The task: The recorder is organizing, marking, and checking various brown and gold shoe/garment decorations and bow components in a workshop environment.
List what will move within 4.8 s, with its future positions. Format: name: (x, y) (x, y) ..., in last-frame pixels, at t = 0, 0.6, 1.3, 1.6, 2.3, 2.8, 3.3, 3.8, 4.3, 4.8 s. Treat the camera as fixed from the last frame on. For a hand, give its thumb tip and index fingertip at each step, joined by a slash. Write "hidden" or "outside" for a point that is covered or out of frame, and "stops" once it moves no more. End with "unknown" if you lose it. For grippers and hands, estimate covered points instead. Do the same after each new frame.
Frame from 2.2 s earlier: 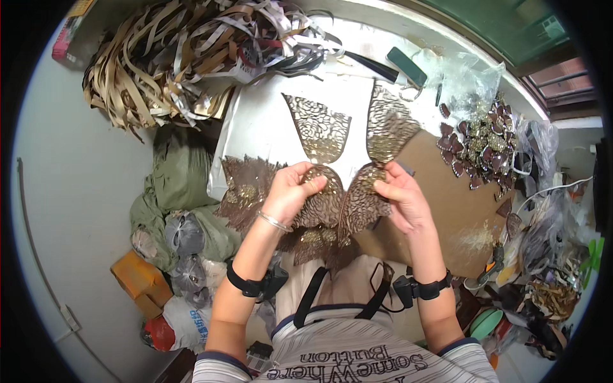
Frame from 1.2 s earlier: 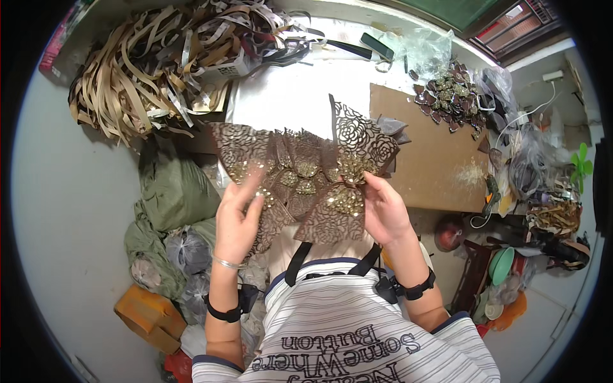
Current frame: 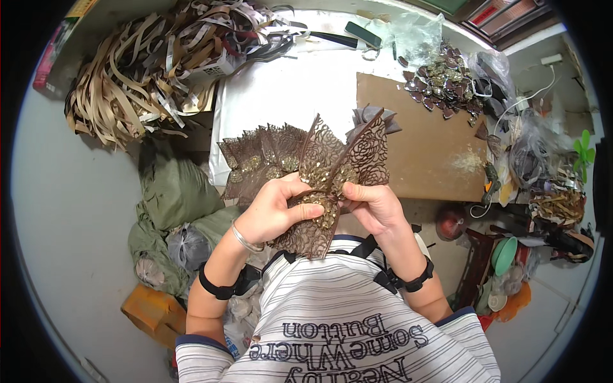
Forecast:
brown lace bow with gold center: (319, 194) (245, 187) hidden hidden hidden hidden hidden hidden hidden hidden
brown lace bow with gold center: (356, 177) (332, 164) (293, 178) (309, 180) (309, 192) (309, 157) (319, 166) (315, 184) hidden hidden
pile of brown lace bows with gold centers: (273, 165) (273, 165) (273, 165) (273, 165) (273, 165) (273, 165) (273, 165) (289, 167) (278, 174) (273, 165)
left hand: (321, 214)/(323, 200) (256, 202)/(243, 164) (277, 188)/(281, 175) (310, 210)/(302, 194) (296, 209)/(301, 192) (224, 152)/(255, 134) (243, 137)/(274, 123) (273, 170)/(275, 164) (245, 188)/(224, 180) (263, 188)/(245, 170)
right hand: (344, 186)/(337, 166) (321, 161)/(323, 153) (306, 156)/(303, 148) (313, 171)/(313, 152) (332, 169)/(318, 170) (375, 155)/(348, 145) (385, 157)/(366, 148) (350, 187)/(356, 181) (324, 183)/(355, 169) (297, 186)/(329, 154)

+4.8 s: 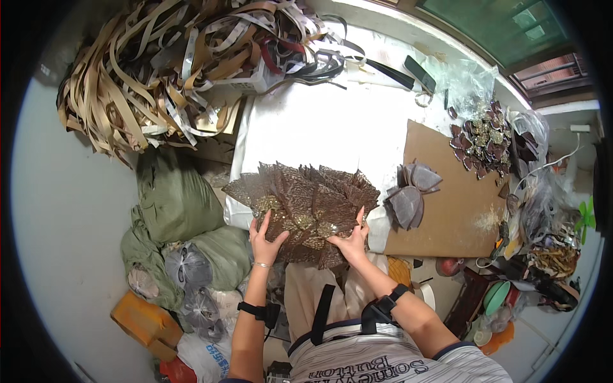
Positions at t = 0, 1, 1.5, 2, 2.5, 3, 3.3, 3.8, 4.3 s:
pile of brown lace bows with gold centers: (305, 213) (339, 100) stops
brown lace bow with gold center: hidden (378, 184) (374, 187) (482, 244) (469, 239) (332, 89) hidden hidden hidden
brown lace bow with gold center: hidden hidden (413, 191) (413, 191) (413, 191) (413, 191) (400, 185) (418, 213) (497, 263)
left hand: (289, 235)/(270, 211) (346, 174)/(329, 166) (374, 193)/(365, 190) (477, 257)/(472, 250) (467, 254)/(465, 245) (345, 97)/(328, 88) (393, 190)/(362, 171) (387, 207)/(384, 202) (460, 254)/(456, 252)
right hand: (327, 238)/(367, 208) (387, 124)/(398, 119) (485, 241)/(481, 234) (485, 240)/(481, 229) (469, 226)/(458, 213) (460, 182)/(449, 178) (451, 194)/(442, 193) (448, 204)/(436, 205) (478, 224)/(469, 215)

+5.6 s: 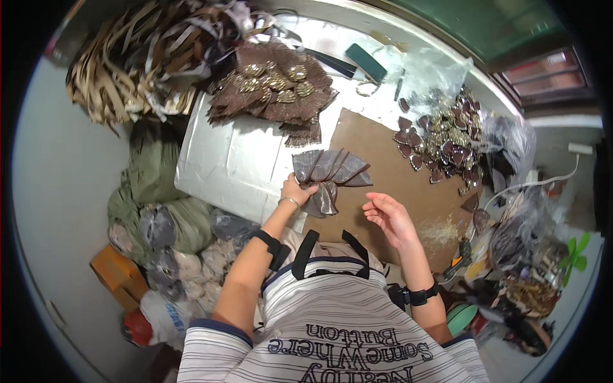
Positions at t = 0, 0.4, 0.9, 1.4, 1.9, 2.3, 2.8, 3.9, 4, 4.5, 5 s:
brown lace bow with gold center: (306, 184) (307, 210) (314, 242) (338, 226) (267, 68) hidden hidden hidden hidden hidden hidden
brown lace bow with gold center: hidden hidden hidden hidden (322, 175) (316, 183) (340, 242) (254, 74) (264, 68) hidden hidden
brown lace bow with gold center: hidden hidden hidden hidden hidden hidden hidden (323, 178) (323, 178) (308, 187) (338, 240)
left hand: (312, 185)/(292, 173) (300, 214)/(306, 199) (315, 267)/(322, 256) (337, 247)/(335, 233) (288, 118)/(275, 111) (321, 192)/(302, 174) (331, 240)/(342, 235) (262, 84)/(246, 74) (291, 111)/(278, 98) (312, 201)/(305, 184) (335, 242)/(343, 241)
right hand: (377, 199)/(369, 197) (326, 214)/(320, 210) (311, 246)/(310, 234) (340, 205)/(334, 198) (399, 174)/(391, 171) (380, 196)/(372, 194) (338, 214)/(334, 206) (384, 170)/(379, 168) (386, 186)/(380, 185) (371, 204)/(365, 205) (335, 222)/(335, 206)

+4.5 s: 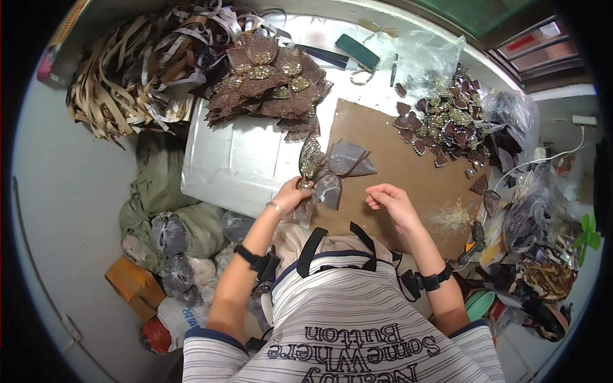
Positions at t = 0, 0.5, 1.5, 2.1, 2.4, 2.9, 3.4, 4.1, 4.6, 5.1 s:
brown lace bow with gold center: (307, 180) (332, 226) (239, 69) hidden hidden hidden hidden hidden hidden hidden
brown lace bow with gold center: (333, 173) (333, 173) (333, 173) (323, 175) (335, 209) (346, 233) (345, 219) (253, 80) hidden hidden
brown lace bow with gold center: hidden hidden hidden (344, 167) hidden hidden hidden (337, 168) (330, 186) (339, 234)
left hand: (314, 194)/(307, 178) (334, 230)/(343, 229) (258, 85)/(247, 78) (323, 185)/(319, 173) (333, 224)/(349, 214) (353, 252)/(353, 237) (343, 234)/(345, 223) (338, 186)/(326, 156) (332, 195)/(336, 191) (339, 240)/(351, 230)
right hand: (372, 191)/(367, 192) (330, 210)/(330, 193) (385, 160)/(379, 154) (378, 192)/(370, 193) (347, 199)/(338, 202) (348, 230)/(346, 204) (352, 201)/(347, 192) (376, 194)/(368, 193) (356, 194)/(347, 197) (346, 220)/(348, 204)

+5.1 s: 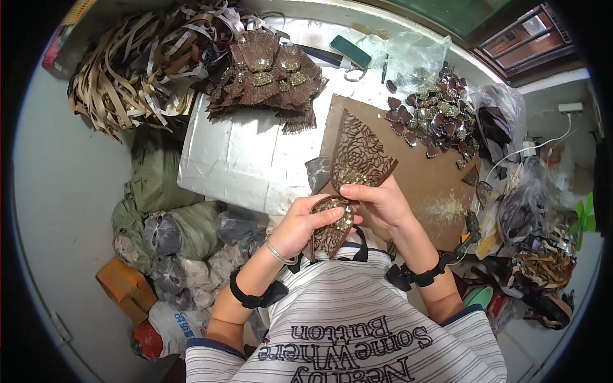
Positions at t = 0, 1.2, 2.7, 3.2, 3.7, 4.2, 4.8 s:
brown lace bow with gold center: (342, 196) (334, 137) hidden hidden hidden hidden hidden
brown lace bow with gold center: (318, 176) hidden (337, 205) (341, 228) (338, 210) (275, 69) hidden
left hand: (341, 209)/(351, 203) (328, 152)/(321, 145) (338, 221)/(337, 211) (343, 244)/(344, 233) (324, 210)/(326, 201) (272, 85)/(273, 78) (358, 204)/(358, 199)
right hand: (347, 187)/(348, 173) (352, 142)/(346, 140) (356, 190)/(345, 198) (342, 222)/(339, 207) (349, 208)/(347, 198) (390, 239)/(389, 231) (472, 295)/(487, 242)

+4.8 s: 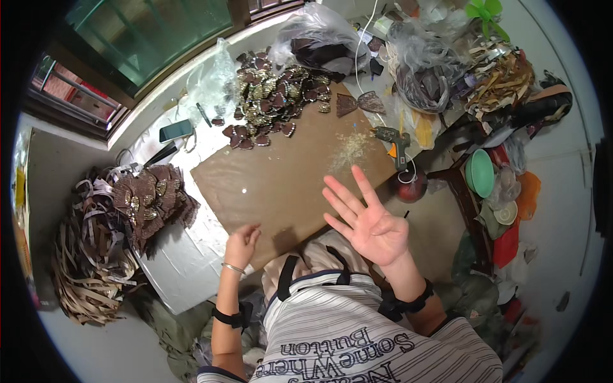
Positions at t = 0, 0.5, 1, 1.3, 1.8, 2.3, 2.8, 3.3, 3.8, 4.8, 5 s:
clear plastic bag of lace pieces: (423, 84) (423, 84) (423, 84) (423, 84) (423, 91) (426, 86) (424, 87) (429, 83) (429, 72) (427, 85) (427, 85)
stack of plain brown lace bows: hidden hidden (434, 86) (434, 86) (434, 86) (434, 86) (434, 86) (447, 76) (456, 61) (415, 117) (397, 144)
left hand: (259, 233)/(259, 228) (326, 215)/(325, 209) (337, 217)/(335, 210) (364, 205)/(360, 201) (413, 89)/(395, 69) (434, 71)/(429, 64) (437, 81)/(428, 74) (410, 53)/(397, 54) (447, 65)/(430, 52) (405, 125)/(397, 99) (375, 159)/(366, 137)
right hand: (378, 230)/(352, 167) (413, 197)/(397, 167) (420, 185)/(411, 177) (429, 112)/(425, 105) (435, 103)/(436, 97) (420, 87)/(425, 66) (434, 80)/(432, 64) (452, 84)/(456, 70) (458, 75)/(460, 68) (427, 105)/(400, 114) (411, 126)/(381, 140)

